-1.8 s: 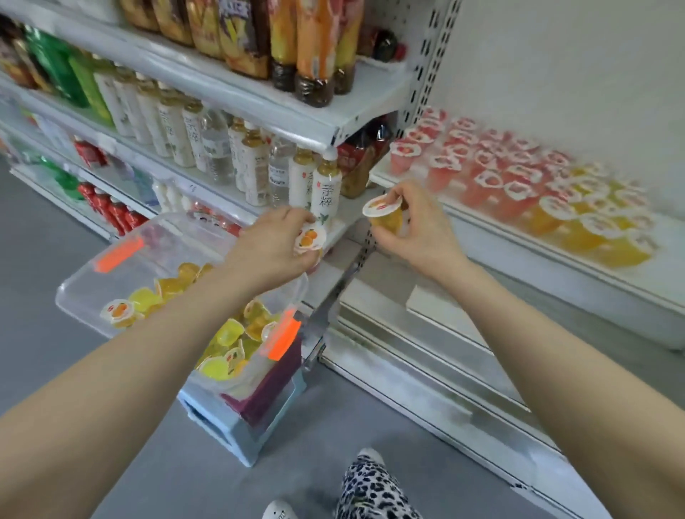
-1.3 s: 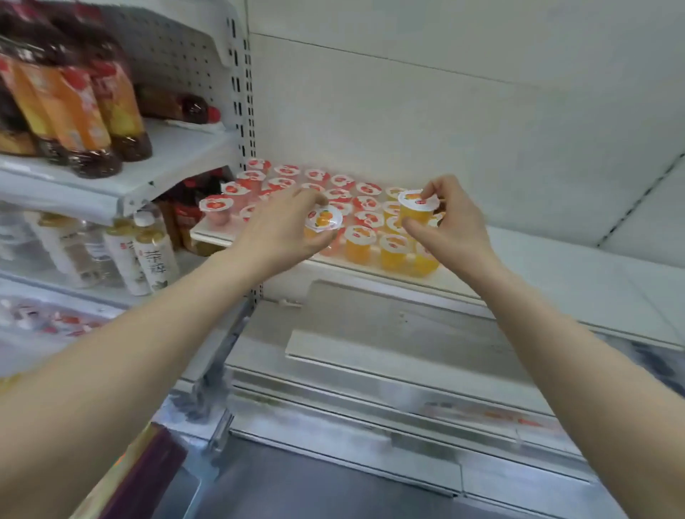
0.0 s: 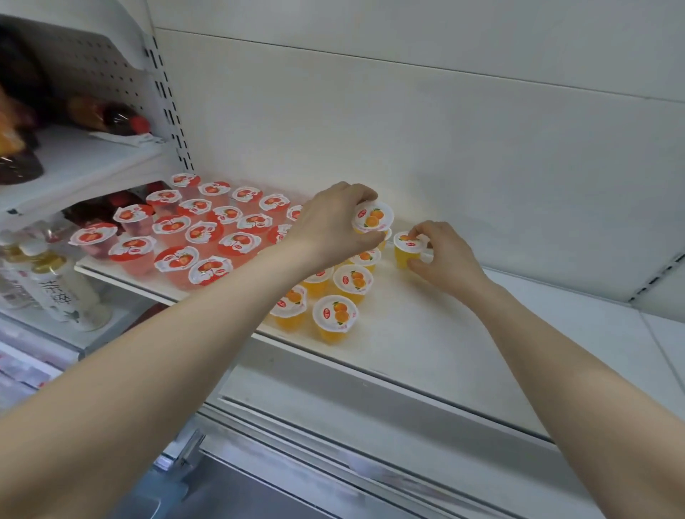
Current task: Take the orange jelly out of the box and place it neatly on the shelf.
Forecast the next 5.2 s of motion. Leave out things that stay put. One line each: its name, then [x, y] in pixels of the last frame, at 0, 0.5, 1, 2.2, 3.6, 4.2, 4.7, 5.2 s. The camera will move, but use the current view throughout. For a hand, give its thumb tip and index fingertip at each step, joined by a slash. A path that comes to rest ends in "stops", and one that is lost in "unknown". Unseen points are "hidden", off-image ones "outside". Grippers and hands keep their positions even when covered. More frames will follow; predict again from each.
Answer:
orange jelly cup: [372, 218] [408, 268] [403, 270] hidden hidden hidden hidden hidden
left hand: [383, 233]/[373, 194] [414, 277]/[409, 254] [415, 285]/[404, 257] outside outside outside outside outside
right hand: [410, 263]/[411, 239] [438, 250]/[436, 227] [436, 239]/[436, 217] outside outside outside outside outside

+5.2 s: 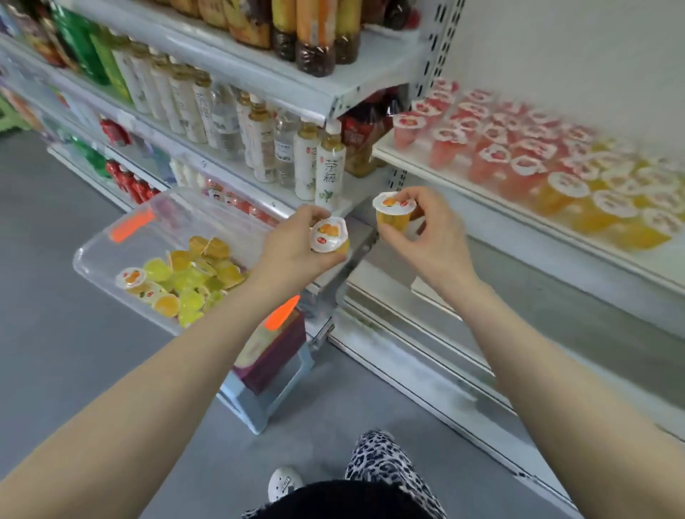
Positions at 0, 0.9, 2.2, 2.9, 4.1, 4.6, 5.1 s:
orange jelly cup: [394, 210] outside outside stops
orange jelly cup: [329, 235] [660, 230] outside outside stops
left hand: [348, 254]/[328, 217] outside/[679, 210] outside [666, 214]/[635, 182] [176, 284]/[170, 271] [144, 268]/[143, 260] [148, 273]/[146, 259]
right hand: [384, 227]/[395, 204] outside outside outside [245, 262]/[237, 242] [178, 252]/[169, 237] [183, 254]/[176, 243]

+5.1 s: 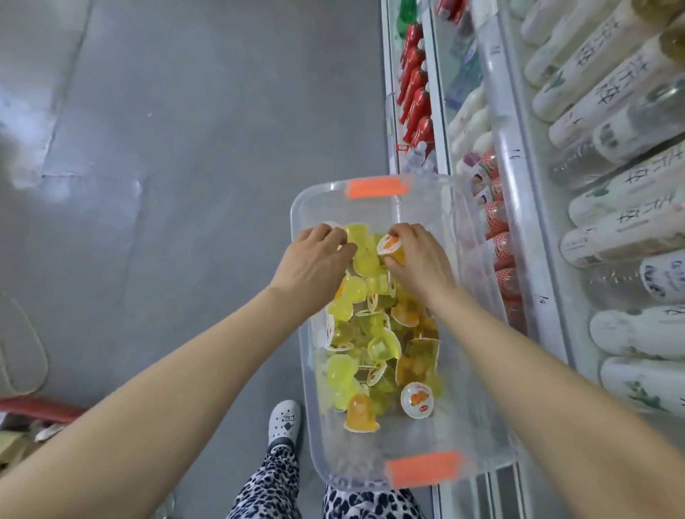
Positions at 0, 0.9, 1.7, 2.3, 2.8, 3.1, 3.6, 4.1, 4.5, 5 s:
orange jelly cup: [392, 247] [435, 291] outside hidden hidden hidden hidden hidden hidden hidden
left hand: [340, 267]/[352, 246] [345, 272]/[362, 254] outside unknown
right hand: [387, 259]/[392, 237] [423, 306]/[436, 276] outside unknown

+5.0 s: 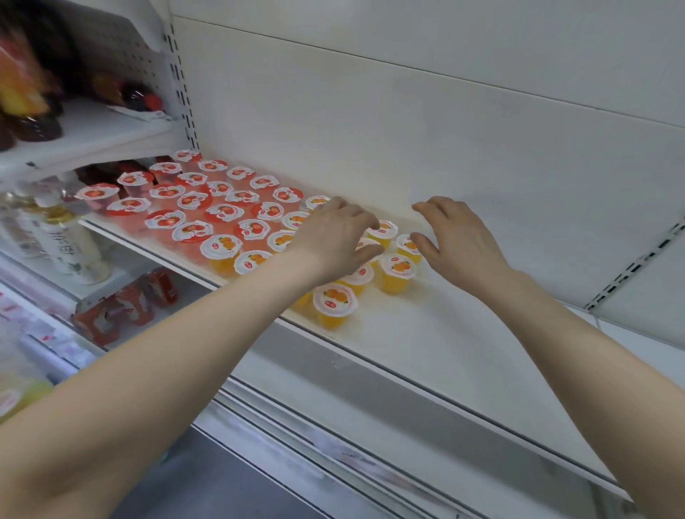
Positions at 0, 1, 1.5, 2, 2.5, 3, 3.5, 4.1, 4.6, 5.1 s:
orange jelly cup: hidden hidden outside outside outside outside outside outside outside [153, 271]
orange jelly cup: hidden hidden outside outside outside outside outside outside outside [98, 271]
left hand: [384, 244]/[375, 222] outside outside outside outside outside outside outside outside [57, 305]/[54, 264]
right hand: [418, 234]/[421, 207] outside outside outside outside outside outside outside outside [146, 289]/[167, 258]

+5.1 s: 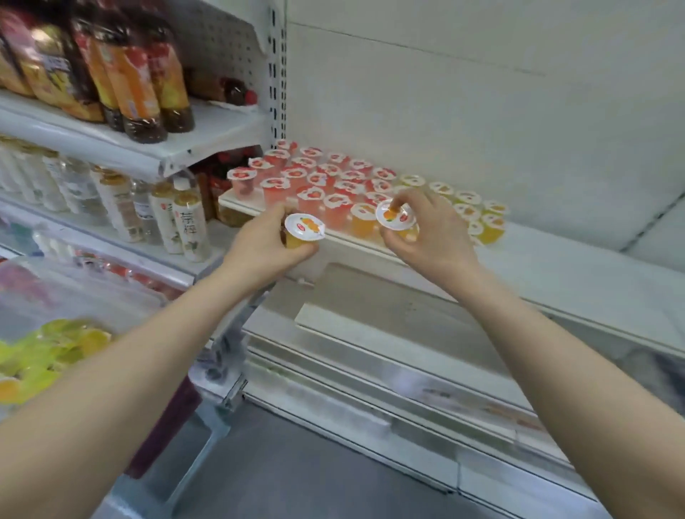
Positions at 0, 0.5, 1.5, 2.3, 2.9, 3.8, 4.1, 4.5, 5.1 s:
orange jelly cup: [396, 216] [534, 237] [507, 238] stops
orange jelly cup: [303, 229] [436, 230] [496, 252] [498, 259] hidden hidden hidden hidden hidden
orange jelly cup: [95, 340] [95, 340] [95, 340] [95, 340] [95, 340] [95, 340] [95, 340] [93, 343] [84, 304]
left hand: [318, 245]/[305, 218] [463, 245]/[445, 221] [527, 266]/[503, 237] [525, 264]/[493, 234] [332, 231]/[313, 210] [10, 358]/outside [7, 361]/[1, 353] outside/[5, 357] [52, 364]/[62, 349]
right hand: [386, 230]/[394, 209] [522, 247]/[533, 230] [540, 222]/[537, 215] [531, 215]/[529, 203] [383, 208]/[383, 189] [117, 311]/[108, 296] [100, 324]/[74, 324] [98, 331]/[87, 339] [88, 311]/[74, 289]

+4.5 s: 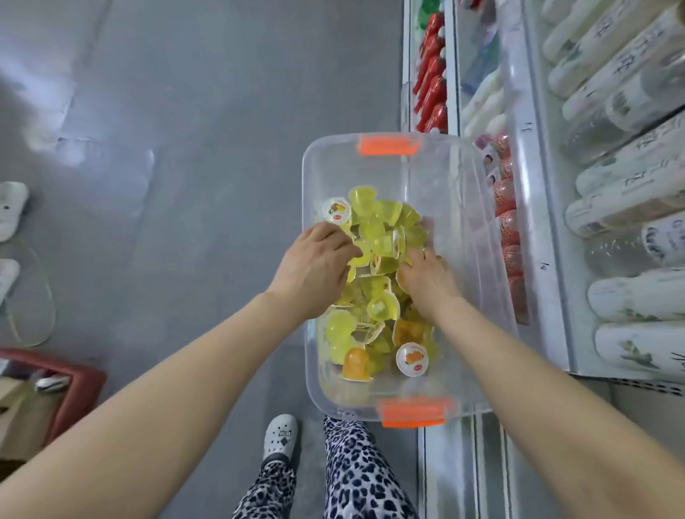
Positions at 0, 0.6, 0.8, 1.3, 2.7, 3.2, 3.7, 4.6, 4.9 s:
orange jelly cup: [406, 277] [449, 282] [450, 301] [466, 308] hidden hidden hidden hidden hidden
orange jelly cup: [356, 364] [356, 364] [356, 364] [380, 353] hidden hidden hidden hidden hidden
left hand: [345, 266]/[357, 254] [369, 306]/[388, 292] [357, 344]/[387, 347] [364, 358]/[386, 329] unknown
right hand: [420, 279]/[408, 270] [443, 299]/[463, 259] [442, 317]/[465, 279] [447, 318]/[479, 293] unknown

